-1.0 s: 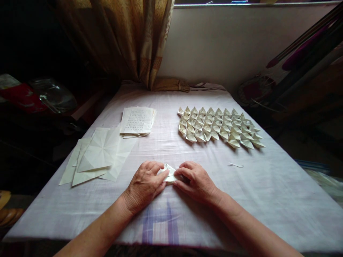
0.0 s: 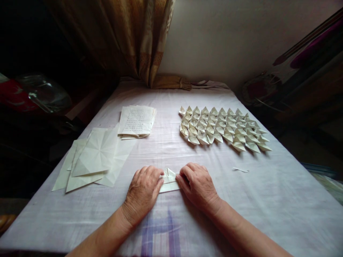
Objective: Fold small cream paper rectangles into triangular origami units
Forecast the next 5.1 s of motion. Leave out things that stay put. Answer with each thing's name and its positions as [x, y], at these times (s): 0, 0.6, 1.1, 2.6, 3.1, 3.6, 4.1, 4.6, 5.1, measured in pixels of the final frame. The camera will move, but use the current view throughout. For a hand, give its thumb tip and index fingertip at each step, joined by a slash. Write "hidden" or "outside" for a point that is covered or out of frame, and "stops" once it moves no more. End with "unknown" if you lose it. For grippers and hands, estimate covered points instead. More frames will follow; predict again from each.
small folded cream paper: [169, 181] [168, 181] [171, 183] [166, 176] [170, 174] stops
left hand: [160, 179]/[163, 177] [159, 181]/[160, 183] [165, 177]/[168, 172] [159, 182]/[159, 184] [160, 178]/[158, 181] [160, 174]/[156, 179] [160, 175]/[156, 179] [159, 176]/[162, 175] [160, 178]/[161, 175]
right hand: [178, 175]/[181, 179] [176, 175]/[181, 177] [182, 175]/[184, 177] [173, 181]/[172, 183] [180, 179]/[180, 182] [179, 174]/[182, 180] [178, 174]/[183, 180] [180, 175]/[177, 176] [174, 174]/[179, 175]

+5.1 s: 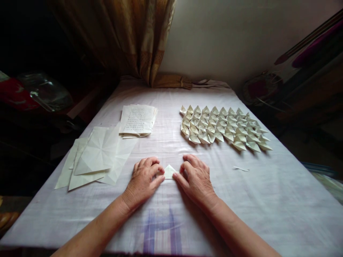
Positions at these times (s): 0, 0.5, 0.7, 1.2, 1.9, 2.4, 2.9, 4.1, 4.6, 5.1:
small folded cream paper: [169, 172] [169, 172] [170, 173] [175, 172] [176, 171] [168, 160] [171, 164] [171, 156] stops
left hand: [161, 176]/[162, 174] [156, 175]/[158, 176] [167, 178]/[168, 170] [170, 177]/[171, 167] [171, 176]/[175, 171] [167, 160]/[170, 165] [167, 165]/[166, 170] [163, 156]/[161, 153] [159, 157]/[161, 156] [155, 159]/[165, 154]
right hand: [176, 172]/[180, 173] [182, 173]/[186, 174] [183, 173]/[186, 174] [179, 177]/[180, 170] [182, 173]/[181, 174] [177, 156]/[173, 159] [181, 153]/[176, 163] [181, 155]/[180, 161] [180, 155]/[181, 161] [182, 154]/[180, 156]

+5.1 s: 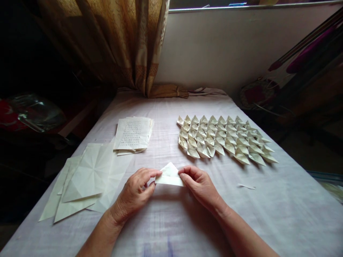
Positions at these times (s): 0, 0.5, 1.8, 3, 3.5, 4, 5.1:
small folded cream paper: [170, 176] [166, 171] [166, 169] [168, 170] [167, 174] [168, 174] [163, 184]
left hand: [151, 181]/[162, 174] [155, 174]/[157, 174] [157, 170]/[154, 170] [163, 173]/[158, 174] [160, 177]/[162, 180] [162, 179]/[162, 177] [156, 180]/[154, 182]
right hand: [180, 174]/[178, 176] [177, 180]/[174, 177] [176, 176]/[176, 171] [177, 173]/[176, 173] [177, 176]/[176, 179] [176, 178]/[175, 177] [172, 179]/[173, 181]

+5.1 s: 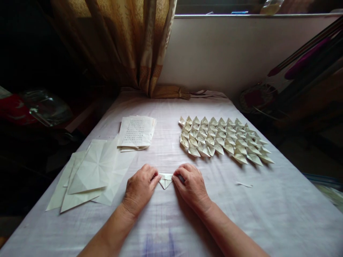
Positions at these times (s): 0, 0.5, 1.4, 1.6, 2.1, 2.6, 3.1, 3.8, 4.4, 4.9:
small folded cream paper: [165, 180] [164, 180] [166, 180] [166, 179] [165, 178] [166, 173] [165, 173] [165, 171] [162, 169] [161, 171]
left hand: [158, 175]/[156, 178] [150, 187]/[160, 178] [160, 176]/[155, 175] [161, 176]/[155, 176] [159, 175]/[156, 178] [158, 176]/[158, 173] [158, 177]/[159, 172] [157, 176]/[157, 169] [153, 174]/[157, 170] [153, 176]/[157, 164]
right hand: [174, 176]/[175, 177] [174, 174]/[175, 177] [173, 177]/[173, 177] [173, 177]/[173, 177] [174, 174]/[172, 173] [174, 175]/[175, 178] [175, 178]/[174, 178] [174, 175]/[172, 173] [172, 176]/[168, 172] [171, 179]/[167, 176]

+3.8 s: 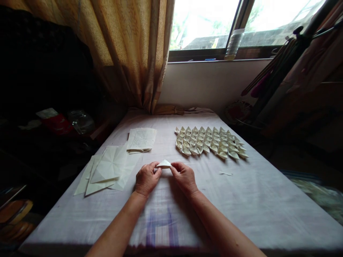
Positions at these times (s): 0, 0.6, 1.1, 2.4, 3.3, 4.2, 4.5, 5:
small folded cream paper: [165, 164] [162, 163] [161, 164] [164, 163] [161, 166] [159, 166] [155, 166] [156, 170]
right hand: [171, 166]/[170, 166] [170, 167]/[167, 165] [169, 168]/[166, 167] [173, 167]/[169, 165] [167, 168]/[164, 167] [168, 169]/[162, 164] [165, 167]/[162, 171] [159, 171]/[159, 174]

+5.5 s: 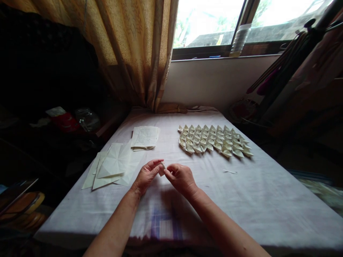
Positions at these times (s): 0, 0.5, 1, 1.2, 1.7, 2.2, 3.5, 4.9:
left hand: [164, 166]/[163, 161] [161, 164]/[162, 163] [162, 163]/[163, 164] [163, 166]/[163, 164] [165, 167]/[163, 167] [162, 165]/[158, 170] [166, 167]/[166, 168] [165, 168]/[165, 172]
right hand: [164, 169]/[165, 174] [165, 168]/[162, 170] [167, 166]/[166, 171] [168, 167]/[168, 171] [171, 165]/[169, 169] [168, 170]/[167, 172] [168, 166]/[169, 175] [168, 169]/[165, 172]

